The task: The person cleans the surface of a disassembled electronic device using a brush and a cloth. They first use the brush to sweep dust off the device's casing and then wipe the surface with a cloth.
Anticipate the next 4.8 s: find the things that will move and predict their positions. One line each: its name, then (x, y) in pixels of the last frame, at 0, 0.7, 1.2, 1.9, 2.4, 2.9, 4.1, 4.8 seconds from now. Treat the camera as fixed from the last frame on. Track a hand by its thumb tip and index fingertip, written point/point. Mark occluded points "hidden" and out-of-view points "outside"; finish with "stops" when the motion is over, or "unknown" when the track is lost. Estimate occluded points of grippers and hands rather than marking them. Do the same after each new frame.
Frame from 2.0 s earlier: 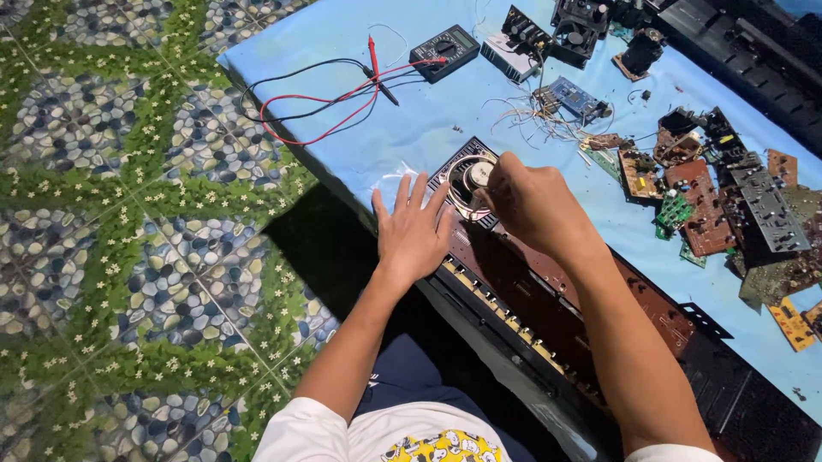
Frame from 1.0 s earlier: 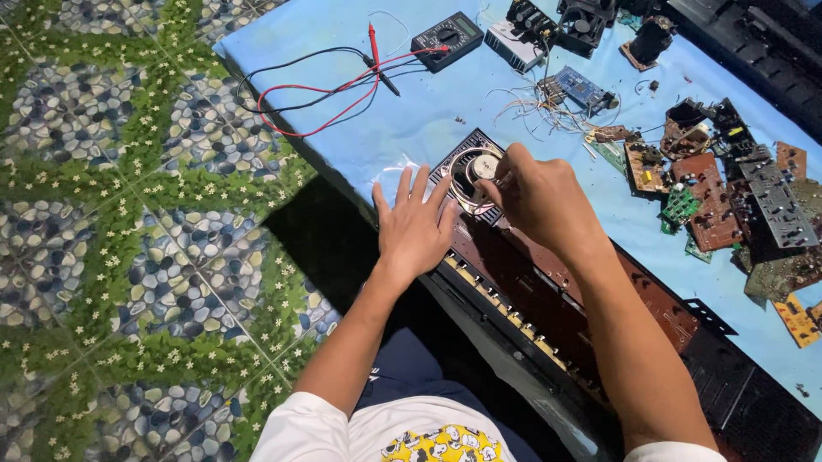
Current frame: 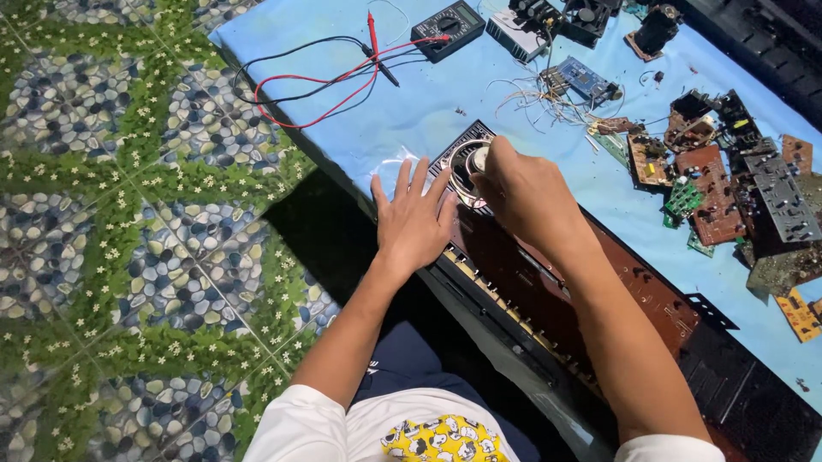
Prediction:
right hand: (484, 185)/(496, 168) (499, 177)/(500, 166) (493, 185)/(486, 167) (502, 195)/(502, 162) (506, 185)/(504, 159) (491, 195)/(488, 187) (474, 110)/(480, 110) (484, 189)/(500, 146)

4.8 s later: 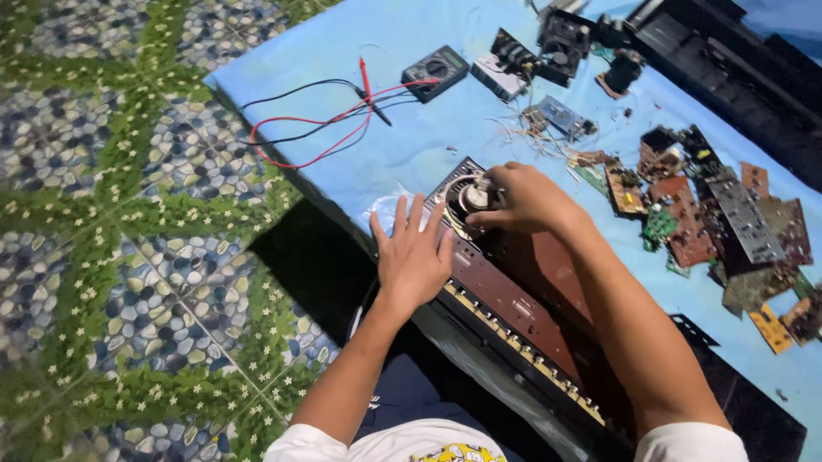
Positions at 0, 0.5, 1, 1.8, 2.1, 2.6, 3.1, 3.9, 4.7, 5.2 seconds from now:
small round speaker with metal frame: (473, 201) (540, 196) (689, 316) outside outside (733, 288) outside outside outside outside
left hand: (451, 233)/(439, 206) (454, 240)/(441, 210) (439, 234)/(429, 206) (448, 235)/(444, 212) (456, 245)/(445, 217) (447, 238)/(442, 217) (456, 253)/(453, 228) (451, 253)/(446, 227) stops
right hand: (476, 221)/(489, 181) (513, 202)/(534, 174) (628, 308)/(655, 283) (742, 312)/(771, 288) (776, 329)/(818, 314) (671, 278)/(709, 256) outside outside outside outside

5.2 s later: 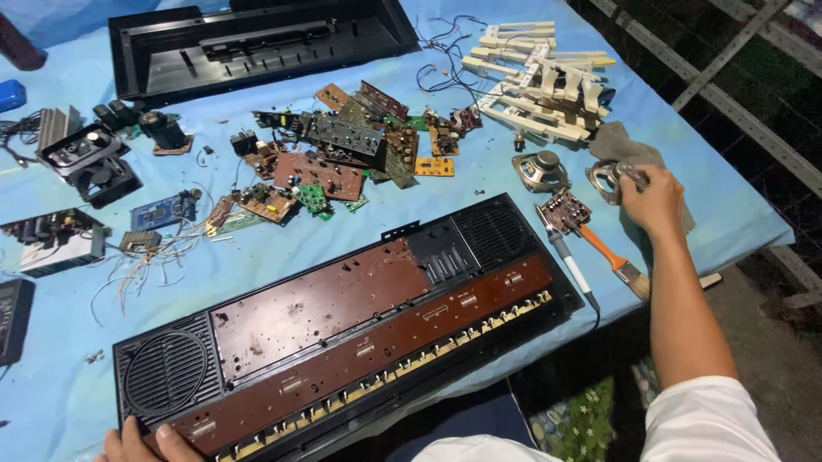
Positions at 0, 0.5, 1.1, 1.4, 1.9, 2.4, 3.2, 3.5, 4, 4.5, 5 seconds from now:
small round speaker with metal frame: (613, 180) (595, 185) stops
paintbrush with orange handle: (613, 259) (613, 259) (577, 217) (555, 194) (459, 229) (443, 244) (472, 225) (461, 221) (463, 214) (449, 214) (455, 212)
metal tweezers: (635, 176) hidden hidden hidden (588, 220) stops
right hand: (627, 180)/(635, 172) (607, 207)/(615, 194) (613, 218)/(620, 217) (593, 199)/(593, 184) (520, 199)/(522, 199) (514, 212)/(515, 207) (560, 186)/(553, 185) (556, 178)/(548, 177) (530, 175)/(531, 184) (500, 184)/(497, 190) (509, 182)/(510, 181)

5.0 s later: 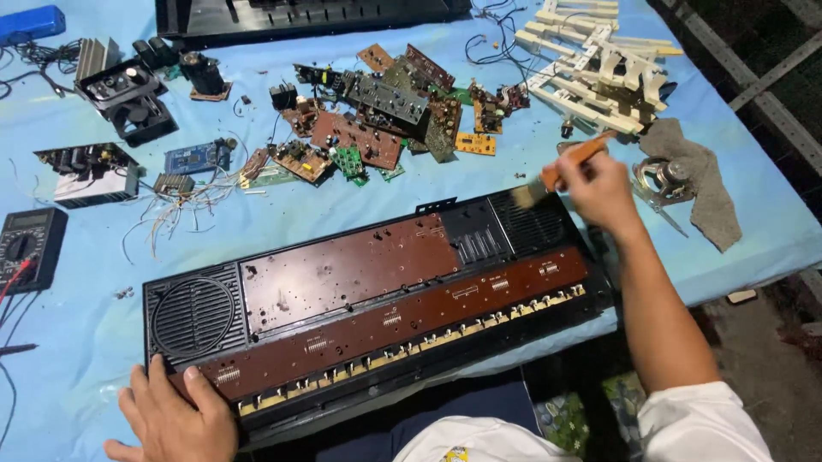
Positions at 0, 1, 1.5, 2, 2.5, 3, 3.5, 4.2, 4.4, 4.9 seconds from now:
paintbrush with orange handle: (559, 172) (616, 174) (617, 190) (517, 226) (518, 192) (523, 166) (485, 177) (488, 176) (508, 159) (528, 155)
right hand: (562, 163)/(561, 163) (624, 167)/(622, 164) (621, 186)/(615, 187) (523, 221)/(512, 221) (516, 187)/(508, 192) (510, 169)/(507, 164) (482, 182)/(473, 178) (485, 163)/(485, 172) (507, 151)/(499, 161) (519, 151)/(522, 170)

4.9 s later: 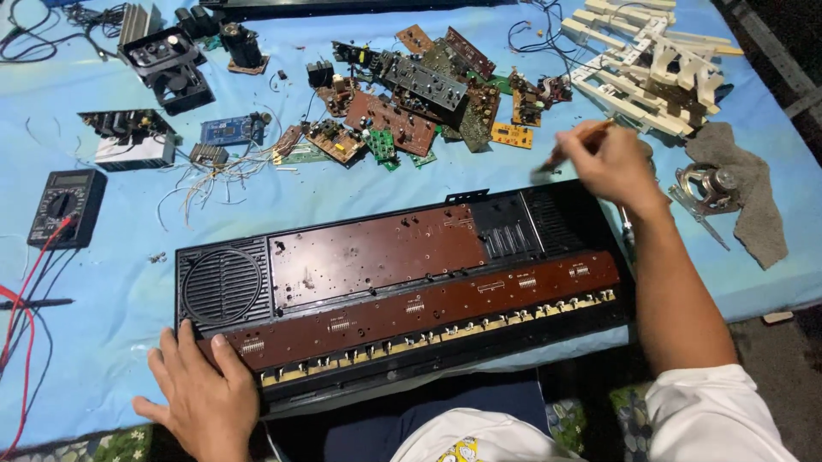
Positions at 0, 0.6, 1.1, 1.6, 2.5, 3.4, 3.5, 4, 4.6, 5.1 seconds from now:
paintbrush with orange handle: (569, 146) (588, 142) (583, 150) (560, 173) (559, 207) (542, 222) (579, 166) (408, 248) (296, 265) (257, 210)
left hand: (219, 342)/(186, 329) (218, 343)/(185, 330) (217, 342)/(185, 328) (217, 342)/(185, 331) (218, 340)/(184, 326) (215, 340)/(182, 326) (214, 339)/(177, 325) (213, 346)/(175, 333) stops
right hand: (560, 141)/(562, 161) (589, 131)/(591, 137) (580, 143)/(581, 144) (560, 168)/(560, 179) (564, 196)/(554, 207) (543, 218)/(529, 229) (569, 169)/(561, 159) (412, 251)/(400, 253) (291, 269)/(311, 275) (230, 223)/(251, 231)

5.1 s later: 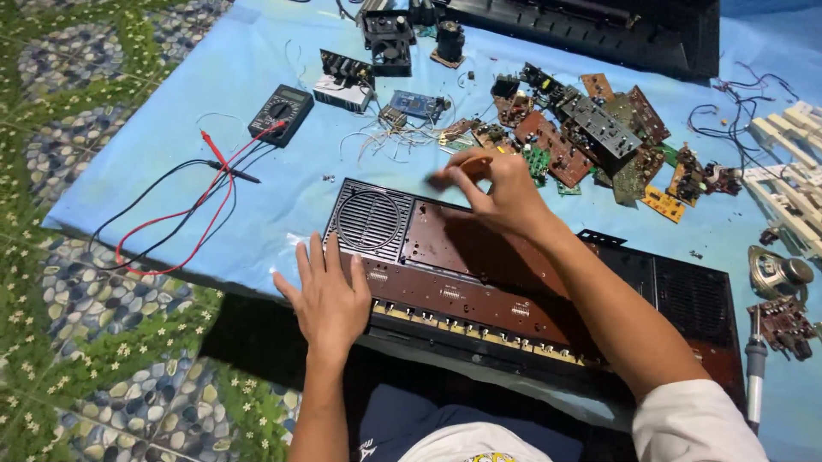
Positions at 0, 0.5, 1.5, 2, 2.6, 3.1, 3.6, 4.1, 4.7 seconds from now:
paintbrush with orange handle: (462, 171) (391, 187) (326, 168) (327, 175) (334, 157) (342, 190) (392, 151) (398, 172) (422, 165)
left hand: (358, 260)/(333, 238) (362, 258)/(318, 237) (357, 249)/(310, 244) stops
right hand: (439, 172)/(447, 186) (379, 192)/(391, 194) (314, 166)/(336, 175) (308, 178)/(326, 171) (319, 164)/(340, 165) (336, 195)/(345, 198) (373, 154)/(382, 162) (382, 176)/(395, 180) (406, 171)/(425, 179)

